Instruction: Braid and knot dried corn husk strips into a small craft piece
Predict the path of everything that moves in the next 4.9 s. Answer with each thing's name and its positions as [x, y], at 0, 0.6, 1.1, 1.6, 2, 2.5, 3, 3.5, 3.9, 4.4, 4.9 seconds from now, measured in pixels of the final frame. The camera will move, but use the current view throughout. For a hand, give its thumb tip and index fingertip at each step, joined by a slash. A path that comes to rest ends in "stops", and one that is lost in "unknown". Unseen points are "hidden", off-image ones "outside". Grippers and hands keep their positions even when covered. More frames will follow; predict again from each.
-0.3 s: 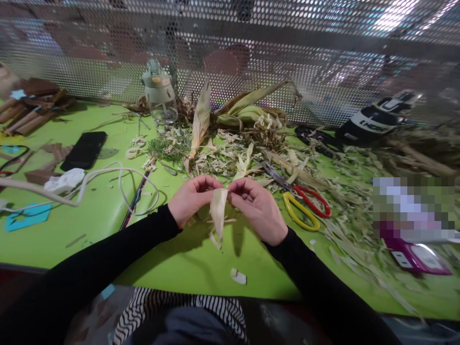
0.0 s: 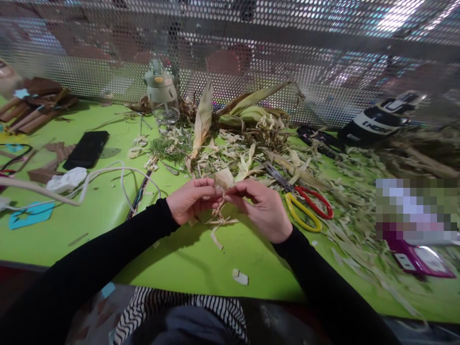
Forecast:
pale corn husk strip: [224, 180] [247, 197] [238, 193] [233, 199] [226, 206] [215, 182] [222, 202] [224, 193] [231, 195] [212, 193] [218, 185]
left hand: [220, 193]/[219, 187] [231, 194]/[225, 191] [231, 188]/[224, 189] [230, 191]/[221, 191] [231, 192]/[221, 192] [228, 186]/[222, 186] [232, 194]/[219, 192] [233, 194]/[224, 188] [236, 198]/[225, 190] [234, 190]/[222, 192] [227, 193]/[224, 193]
right hand: [227, 196]/[228, 197] [229, 197]/[234, 188] [228, 189]/[230, 192] [229, 193]/[228, 189] [225, 191]/[227, 193] [234, 190]/[234, 184] [230, 195]/[229, 198] [230, 193]/[231, 189] [229, 188]/[230, 190] [228, 195]/[226, 191] [227, 197]/[225, 198]

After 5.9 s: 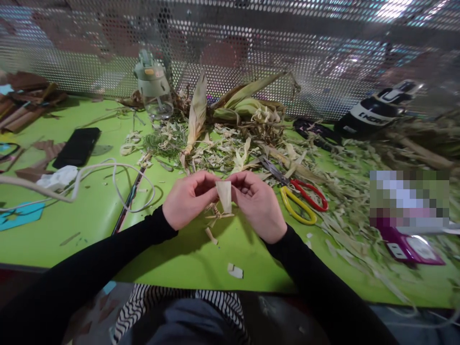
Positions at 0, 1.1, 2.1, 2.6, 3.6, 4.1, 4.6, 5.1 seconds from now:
pale corn husk strip: [224, 194] [221, 176] [228, 186] [215, 181] [233, 188] [219, 184] [208, 167] [205, 165]
red and yellow handled scissors: [291, 189] [291, 189] [291, 189] [291, 189] [291, 189] [291, 189] [285, 181] hidden
left hand: [231, 193]/[222, 186] [221, 182]/[217, 186] [221, 187]/[216, 188] [216, 184]/[207, 185] [225, 187]/[219, 190] [221, 182]/[217, 187] [209, 170]/[200, 170] [204, 165]/[198, 165]
right hand: [222, 183]/[226, 183] [222, 185]/[223, 186] [223, 183]/[225, 185] [222, 187]/[220, 184] [221, 193]/[230, 186] [223, 184]/[225, 184] [271, 194]/[275, 192] unknown

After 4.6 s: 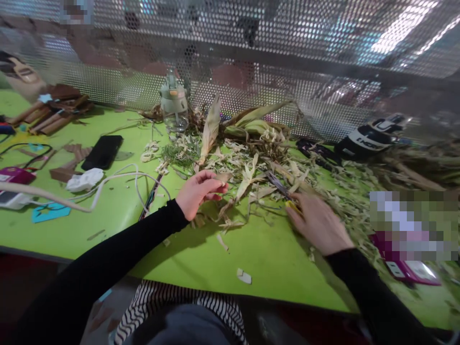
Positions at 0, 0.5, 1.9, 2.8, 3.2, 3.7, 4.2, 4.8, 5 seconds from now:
pale corn husk strip: [223, 179] [220, 177] [226, 185] [230, 196] [229, 197] [233, 199] [229, 199] [226, 197] [229, 200]
red and yellow handled scissors: [289, 196] hidden [255, 221] [292, 215] [306, 213] stops
left hand: [224, 182]/[215, 181] [220, 177]/[213, 176] [230, 186]/[221, 183] [235, 198]/[229, 193] [236, 200]/[228, 192] [242, 207]/[232, 194] [232, 205]/[232, 198] [227, 207]/[231, 194] [227, 208]/[230, 196]

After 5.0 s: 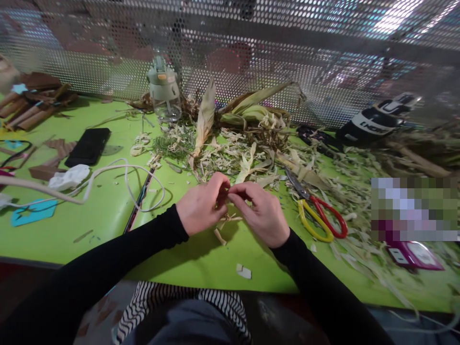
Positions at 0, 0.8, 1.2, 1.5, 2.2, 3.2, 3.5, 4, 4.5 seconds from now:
pale corn husk strip: [228, 194] [230, 199] [229, 201] [230, 198] [234, 192] [248, 185] [241, 195] [239, 197] [239, 199]
thin twisted corn husk piece: [229, 219] [229, 219] [229, 219] [229, 219] [229, 219] [226, 210] [230, 198] stops
left hand: [225, 202]/[229, 189] [232, 202]/[226, 195] [228, 201]/[223, 196] [230, 205]/[225, 199] [230, 200]/[235, 190] [232, 212]/[230, 207] [239, 203]/[234, 204] [239, 205]/[237, 202] [245, 210]/[244, 202]
right hand: [231, 194]/[229, 195] [237, 201]/[233, 202] [235, 203]/[232, 204] [234, 201]/[233, 200] [233, 200]/[235, 195] [251, 190]/[255, 186] [246, 201]/[251, 197] [244, 202]/[247, 200] [247, 204]/[248, 204]

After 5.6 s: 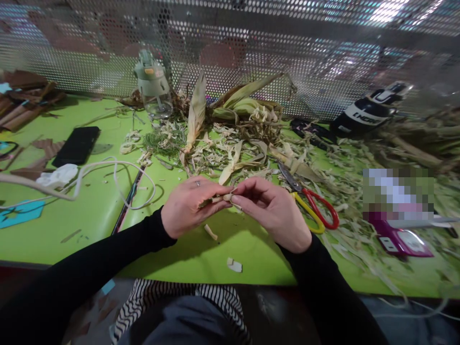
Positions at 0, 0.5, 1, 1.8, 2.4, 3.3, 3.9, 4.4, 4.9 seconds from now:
pale corn husk strip: [229, 196] [234, 198] [226, 198] [227, 192] [218, 201] [245, 168] [297, 141] [227, 157] [221, 201]
thin twisted corn husk piece: [216, 200] [222, 198] [213, 198] [214, 193] [208, 197] [228, 152] hidden hidden hidden
left hand: [231, 202]/[232, 190] [231, 202]/[233, 199] [231, 203]/[228, 207] [230, 197]/[224, 188] [225, 208]/[217, 199] [202, 173]/[204, 161] [180, 162]/[177, 153] [234, 161]/[233, 156] [229, 198]/[230, 196]
right hand: [231, 197]/[235, 195] [233, 198]/[235, 197] [230, 197]/[233, 202] [229, 192]/[230, 195] [230, 206]/[219, 199] [249, 169]/[248, 172] [307, 134]/[303, 138] [237, 147]/[238, 151] [232, 197]/[229, 195]

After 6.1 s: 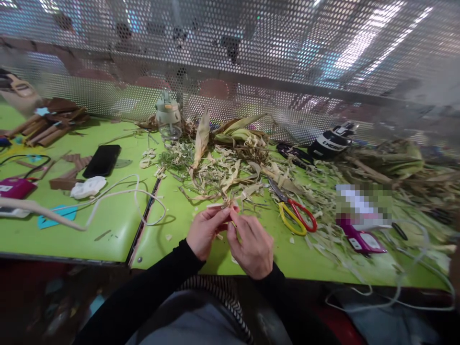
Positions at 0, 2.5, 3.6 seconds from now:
pale corn husk strip: [230, 205] [210, 233] [216, 196]
red and yellow handled scissors: [288, 206] hidden [281, 213]
left hand: [232, 207]/[235, 208] [204, 231]/[208, 233] [208, 196]/[209, 196]

